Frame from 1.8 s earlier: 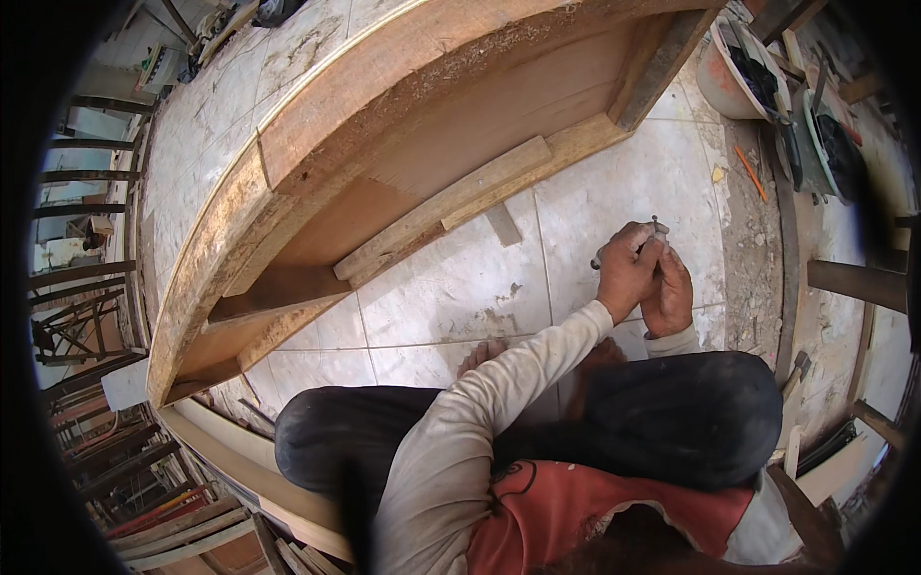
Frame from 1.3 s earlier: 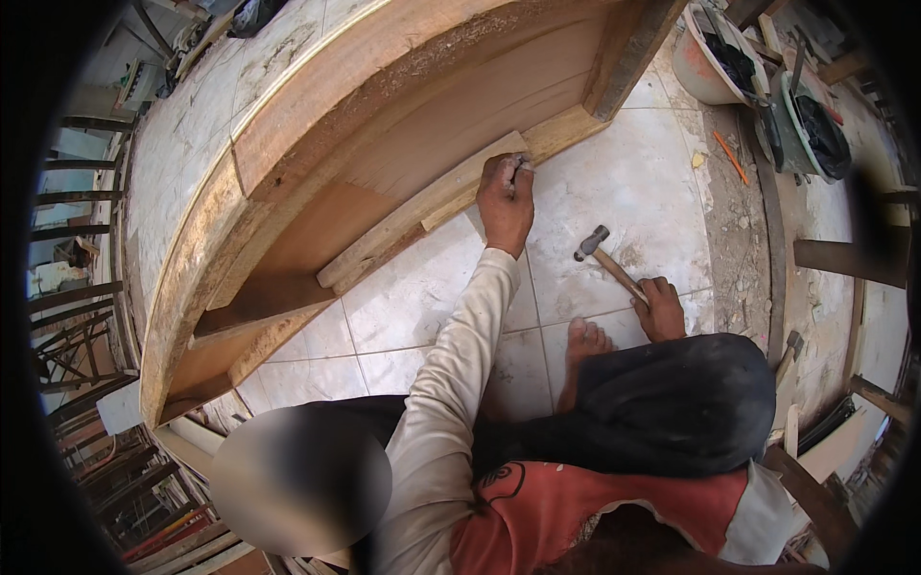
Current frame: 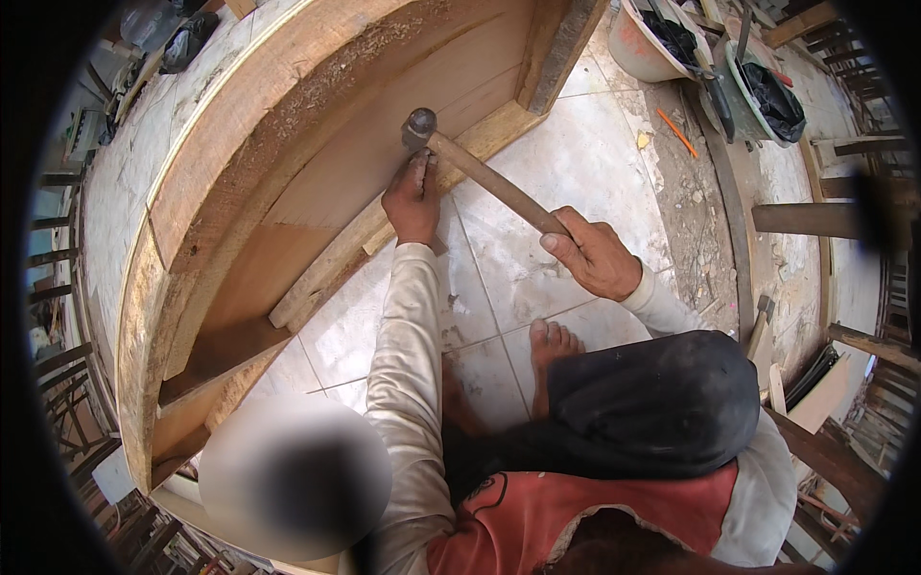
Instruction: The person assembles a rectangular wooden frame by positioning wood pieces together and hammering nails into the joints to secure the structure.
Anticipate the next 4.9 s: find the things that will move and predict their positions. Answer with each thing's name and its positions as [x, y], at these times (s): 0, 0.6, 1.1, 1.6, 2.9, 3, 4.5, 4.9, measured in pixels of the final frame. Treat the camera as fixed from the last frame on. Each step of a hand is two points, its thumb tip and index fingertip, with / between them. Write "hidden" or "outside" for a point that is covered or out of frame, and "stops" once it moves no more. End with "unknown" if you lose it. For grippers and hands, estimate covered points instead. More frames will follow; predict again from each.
curved wooden frame with plywood panel: [309, 201] [309, 201] [309, 201] [309, 201] [309, 201] [309, 201] [305, 205] [291, 183]
ball-peen hammer with wooden handle: [482, 175] [784, 274] [802, 257] [802, 320] [566, 177] [493, 171] [565, 267] [565, 267]
left hand: [431, 164]/[425, 156] [414, 201]/[404, 185] [431, 210]/[408, 186] [424, 210]/[409, 184] [427, 209]/[413, 182] [426, 208]/[413, 180] [201, 326]/[118, 308] [168, 183]/[133, 157]
right hand: [547, 248]/[553, 231] [655, 286]/[624, 258] [680, 248]/[644, 222] [645, 256]/[617, 229] [557, 227]/[568, 223] [554, 225]/[566, 223] [599, 297]/[607, 277] [510, 197]/[499, 147]

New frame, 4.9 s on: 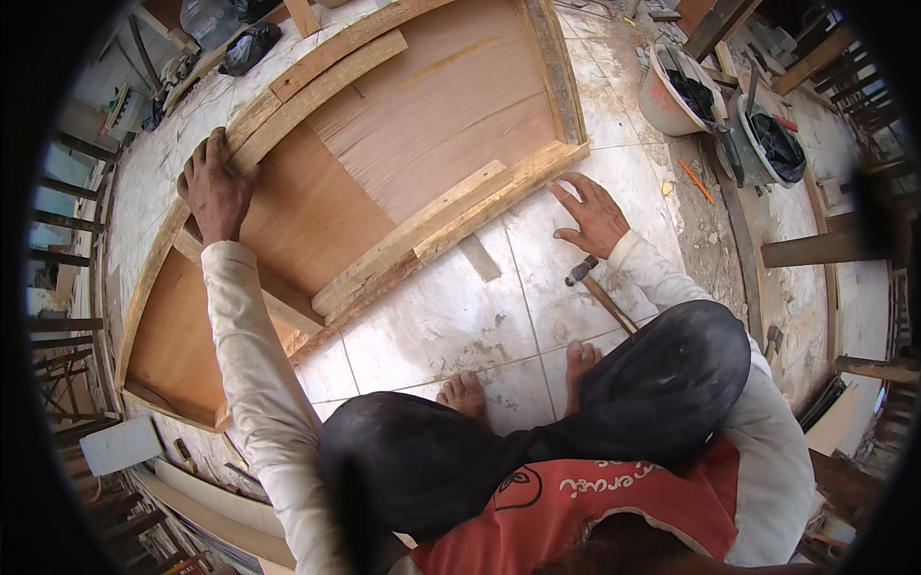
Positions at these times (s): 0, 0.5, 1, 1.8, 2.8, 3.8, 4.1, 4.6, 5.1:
curved wooden frame with plywood panel: [360, 194] [400, 204] [402, 209] [379, 242] [344, 139] [347, 138] [346, 137] [349, 131] [353, 129]
ball-peen hammer with wooden handle: [602, 296] [602, 296] [602, 296] [602, 296] [600, 295] [578, 59] [514, 53] [484, 36] [486, 38]
left hand: [250, 163]/[221, 126] [323, 164]/[302, 139] [413, 307]/[390, 255] [273, 284]/[261, 256] [265, 84]/[235, 79] [357, 115]/[316, 74] [351, 113]/[313, 76] stops
right hand: [562, 231]/[558, 186] [535, 225]/[533, 187] [543, 236]/[539, 194] [532, 180]/[551, 146] [592, 286]/[608, 268] [548, 158]/[553, 162] [501, 122]/[513, 139] [507, 86]/[510, 114] [485, 111]/[490, 134]

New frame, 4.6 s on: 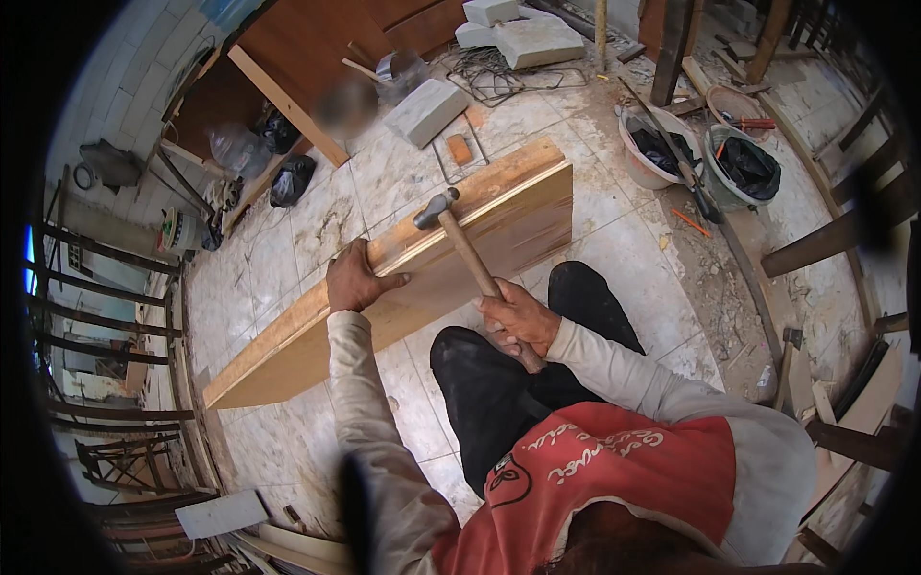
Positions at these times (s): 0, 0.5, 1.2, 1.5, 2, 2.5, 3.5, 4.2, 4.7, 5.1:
curved wooden frame with plywood panel: [407, 285] [410, 283] [411, 287] [411, 288] [410, 292] [409, 278] [388, 290] [381, 292] [368, 270] [334, 323]
ball-peen hammer with wooden handle: [471, 259] [472, 251] [713, 173] [519, 197] [598, 168] [616, 210] [624, 269] stops
left hand: [406, 278]/[369, 252] [406, 279]/[370, 256] [406, 283]/[370, 256] [406, 284]/[371, 261] [402, 285]/[367, 261] [401, 287]/[367, 259] [278, 344]/[284, 324] [310, 293]/[302, 319] [321, 272]/[315, 283] [557, 337]/[483, 334]
right hand: [492, 279]/[500, 287] [485, 297]/[493, 301] [613, 199]/[611, 198] [526, 264]/[527, 266] [566, 235]/[562, 242] [597, 261]/[599, 268] [557, 153]/[536, 157] [608, 176]/[587, 168] [560, 179]/[543, 178] [475, 300]/[470, 272]

